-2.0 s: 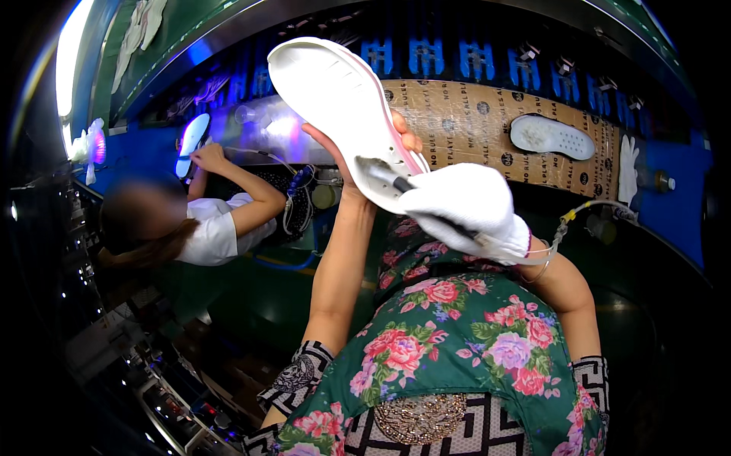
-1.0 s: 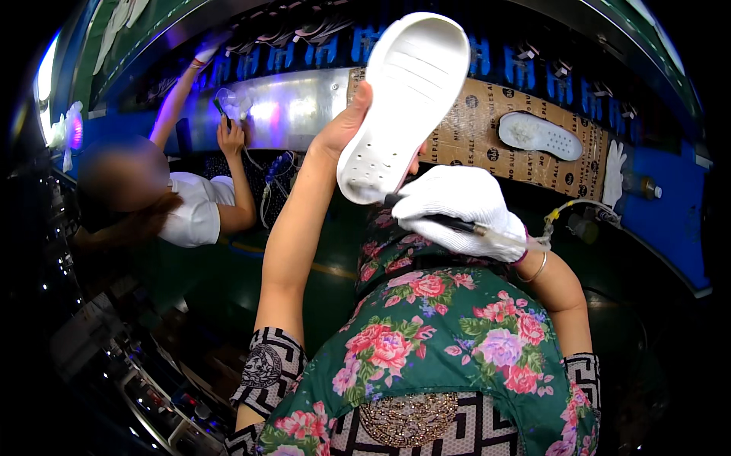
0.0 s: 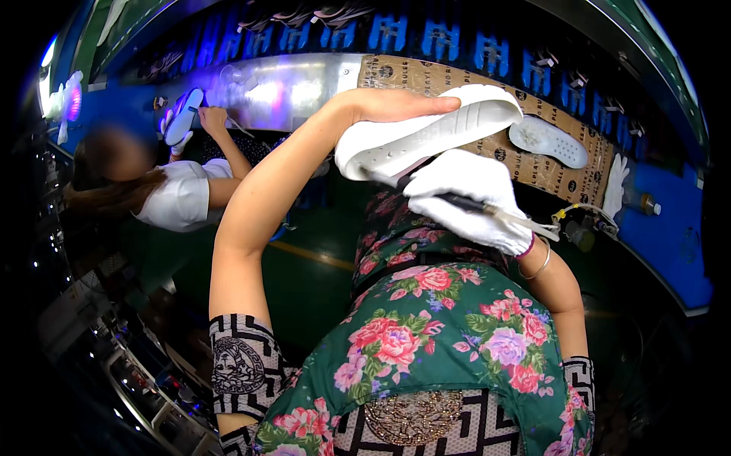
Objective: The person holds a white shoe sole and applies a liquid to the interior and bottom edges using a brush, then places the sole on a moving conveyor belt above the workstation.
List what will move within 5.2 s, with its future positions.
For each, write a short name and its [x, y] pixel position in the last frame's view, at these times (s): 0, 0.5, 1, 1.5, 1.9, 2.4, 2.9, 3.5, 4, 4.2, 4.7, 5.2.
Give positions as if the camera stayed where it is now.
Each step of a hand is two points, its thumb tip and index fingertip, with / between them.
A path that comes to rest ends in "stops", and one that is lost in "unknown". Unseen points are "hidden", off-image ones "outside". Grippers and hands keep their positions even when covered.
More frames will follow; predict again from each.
white shoe sole with pink trim: [425, 135] [423, 113] [432, 114] [423, 125] [413, 105] [430, 128] [423, 108] [410, 82] [384, 57] [380, 47] [411, 41] [439, 54]
black-handled brush with feed tube: [436, 194] [428, 197] [494, 126] [472, 152] [472, 151] [458, 129] [455, 137] [442, 139] [460, 127] [433, 162] [447, 155] [426, 200]
left hand: [462, 105]/[435, 113] [457, 77]/[434, 104] [404, 74]/[452, 87] [399, 127]/[425, 123] [353, 130]/[418, 87] [394, 140]/[446, 115] [388, 127]/[442, 108] [357, 100]/[434, 74] [325, 82]/[412, 46] [321, 74]/[426, 45] [330, 63]/[422, 35] [327, 54]/[453, 61]
right hand: [425, 202]/[421, 188] [419, 204]/[414, 189] [475, 129]/[479, 112] [448, 154]/[451, 135] [455, 156]/[459, 134] [448, 154]/[444, 114] [444, 145]/[450, 118] [438, 144]/[440, 127] [442, 142]/[440, 125] [426, 169]/[422, 152] [430, 170]/[426, 153] [419, 209]/[415, 194]

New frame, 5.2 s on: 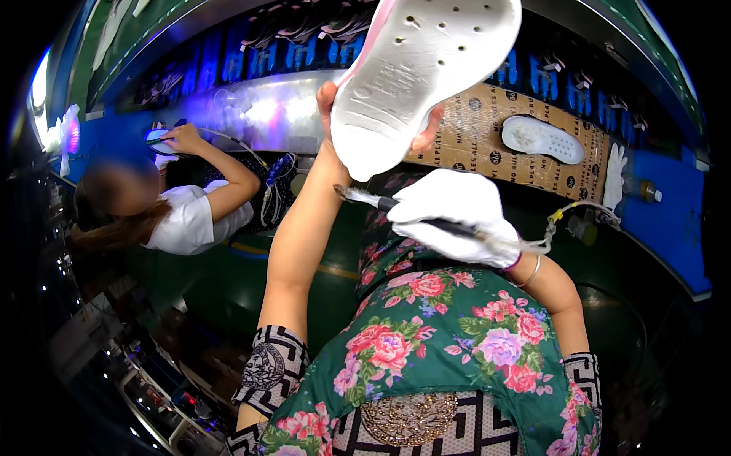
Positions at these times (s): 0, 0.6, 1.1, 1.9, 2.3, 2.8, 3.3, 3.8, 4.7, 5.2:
white shoe sole with pink trim: [409, 74] [420, 74] [392, 108] outside outside outside outside outside hidden hidden
white shoe sole with pink trim: hidden hidden [138, 1] [138, 1] outside outside [197, 83] [379, 191] [390, 154] [365, 157]
black-handled brush with feed tube: [413, 214] [418, 192] [450, 133] [452, 110] [452, 107] [436, 103] [453, 99] [413, 156] [427, 137] [372, 179]
left hand: [307, 82]/[430, 74] [319, 73]/[422, 66] [337, 99]/[405, 91] outside outside outside [158, 156]/[151, 149] [340, 130]/[375, 121] [324, 139]/[412, 108] [292, 140]/[379, 108]
right hand: [408, 223]/[402, 210] [410, 209]/[408, 193] [434, 142]/[433, 129] [459, 110]/[458, 98] [457, 103]/[457, 95] [442, 94]/[442, 89] [464, 92]/[463, 82] [413, 173]/[414, 148] [412, 144]/[394, 121] [383, 186]/[358, 171]

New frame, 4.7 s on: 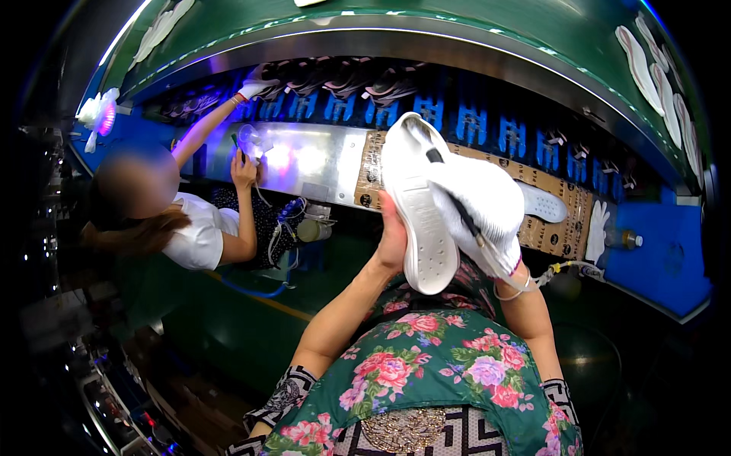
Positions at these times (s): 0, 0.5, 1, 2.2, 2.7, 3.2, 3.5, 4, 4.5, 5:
white shoe sole with pink trim: [418, 205] [395, 206] [372, 189] [343, 156] [366, 146] [401, 158] [411, 180] [400, 195] [396, 178] [404, 185]
black-handled brush with feed tube: [452, 194] [411, 220] [423, 211] [405, 243] [410, 234] [403, 250] [403, 248] [411, 247] [406, 244] [441, 186]
left hand: [370, 187]/[435, 172] [341, 183]/[408, 169] [314, 175]/[379, 151] [290, 152]/[368, 138] [312, 129]/[397, 131] [360, 121]/[428, 153] [401, 136]/[429, 160] [424, 155]/[413, 179] [415, 138]/[417, 171] [378, 150]/[421, 153]
right hand: [440, 198]/[433, 181] [415, 227]/[404, 213] [410, 224]/[407, 208] [399, 248]/[392, 238] [403, 248]/[392, 237] [401, 265]/[387, 253] [402, 261]/[392, 254] [400, 255]/[393, 245] [400, 254]/[396, 239] [429, 191]/[431, 179]

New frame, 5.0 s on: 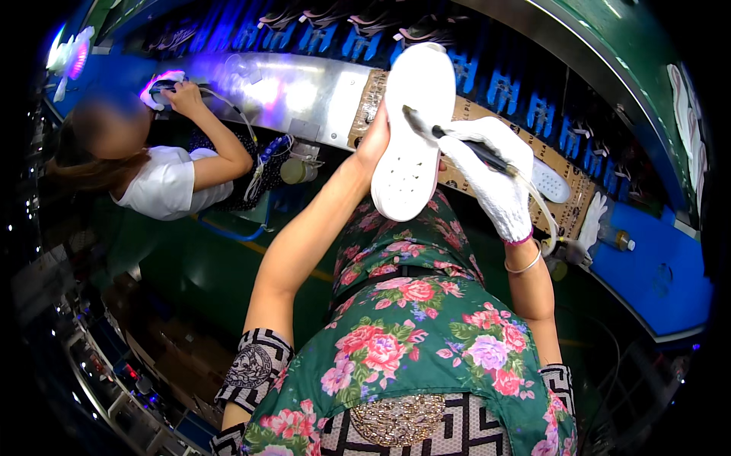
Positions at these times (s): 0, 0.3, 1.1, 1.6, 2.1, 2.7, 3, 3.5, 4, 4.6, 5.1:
white shoe sole with pink trim: [413, 133] [408, 138] [404, 146] [419, 143] [437, 138] [434, 141] [431, 132] [414, 117] [408, 96] [410, 92] [423, 90]
black-handled brush with feed tube: [463, 142] [460, 161] [463, 176] [456, 180] [458, 178] [463, 175] [459, 170] [462, 181] [443, 191] [451, 184] [423, 228]
left hand: [388, 91]/[435, 101] [405, 144]/[419, 134] [349, 144]/[419, 120] [386, 156]/[445, 150] [384, 144]/[476, 149] [386, 145]/[460, 139] [388, 137]/[461, 133] [361, 119]/[446, 110] [350, 100]/[443, 97] [346, 103]/[426, 81] [335, 81]/[447, 95]
right hand: [448, 146]/[452, 132] [438, 165]/[439, 147] [448, 187]/[453, 163] [443, 191]/[446, 157] [444, 196]/[446, 175] [450, 184]/[457, 157] [439, 186]/[448, 164] [447, 189]/[455, 167] [435, 198]/[437, 179] [431, 202]/[433, 183] [411, 242]/[411, 229]

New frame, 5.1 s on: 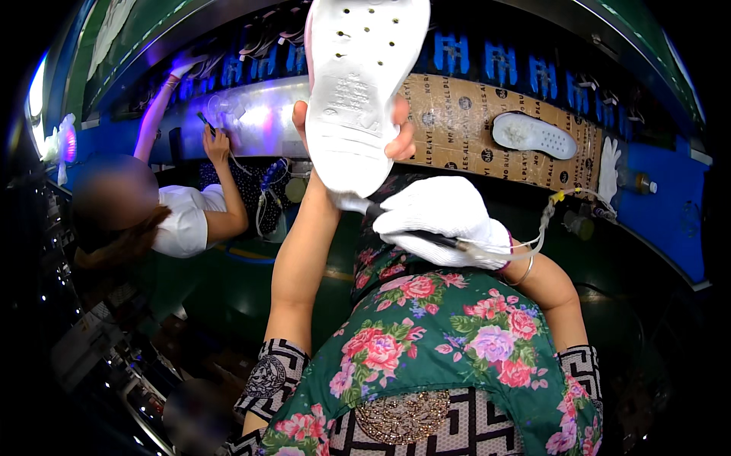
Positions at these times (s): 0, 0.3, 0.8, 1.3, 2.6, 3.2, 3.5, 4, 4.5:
white shoe sole with pink trim: [359, 85] [396, 96] [412, 101] [376, 89] [270, 96] outside stops
black-handled brush with feed tube: [402, 222] [410, 201] [399, 228] [406, 198] [455, 149] [459, 143] [457, 145] [463, 154] [461, 125]
left hand: [282, 103]/[391, 81] [299, 93]/[419, 93] [306, 95]/[419, 96] [296, 84]/[411, 89] [213, 133]/[301, 66] outside outside outside outside
right hand: [394, 238]/[388, 226] [402, 214]/[395, 201] [393, 242]/[386, 231] [396, 215]/[394, 196] [468, 147]/[466, 138] [465, 138]/[461, 130] [463, 142]/[460, 133] [473, 146]/[470, 140] [475, 118]/[469, 113]

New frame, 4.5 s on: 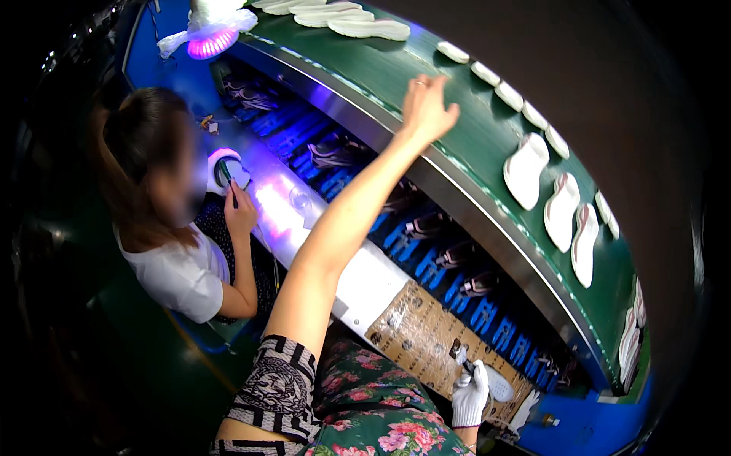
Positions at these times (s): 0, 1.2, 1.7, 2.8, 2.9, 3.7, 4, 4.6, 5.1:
white shoe sole with pink trim: [369, 27] [364, 50] [395, 266] [471, 378] [471, 378] [455, 373] [444, 364] [447, 352] [438, 332]
black-handled brush with feed tube: [469, 367] [456, 349] [522, 348] [500, 380] [501, 379] [479, 395] [474, 398] [453, 394] [454, 407]
left hand: [454, 106]/[442, 77] [336, 53]/[330, 48] [351, 206]/[359, 202] [427, 337]/[472, 343] [429, 339]/[471, 342] [415, 337]/[457, 336] [401, 330]/[447, 327] [396, 318]/[452, 334] [387, 303]/[452, 326]
right hand: [482, 367]/[478, 362] [469, 353]/[468, 347] [533, 353]/[530, 345] [489, 383]/[502, 373] [491, 381]/[504, 372] [470, 396]/[481, 389] [466, 402]/[474, 396] [444, 399]/[457, 394] [441, 411]/[454, 407]

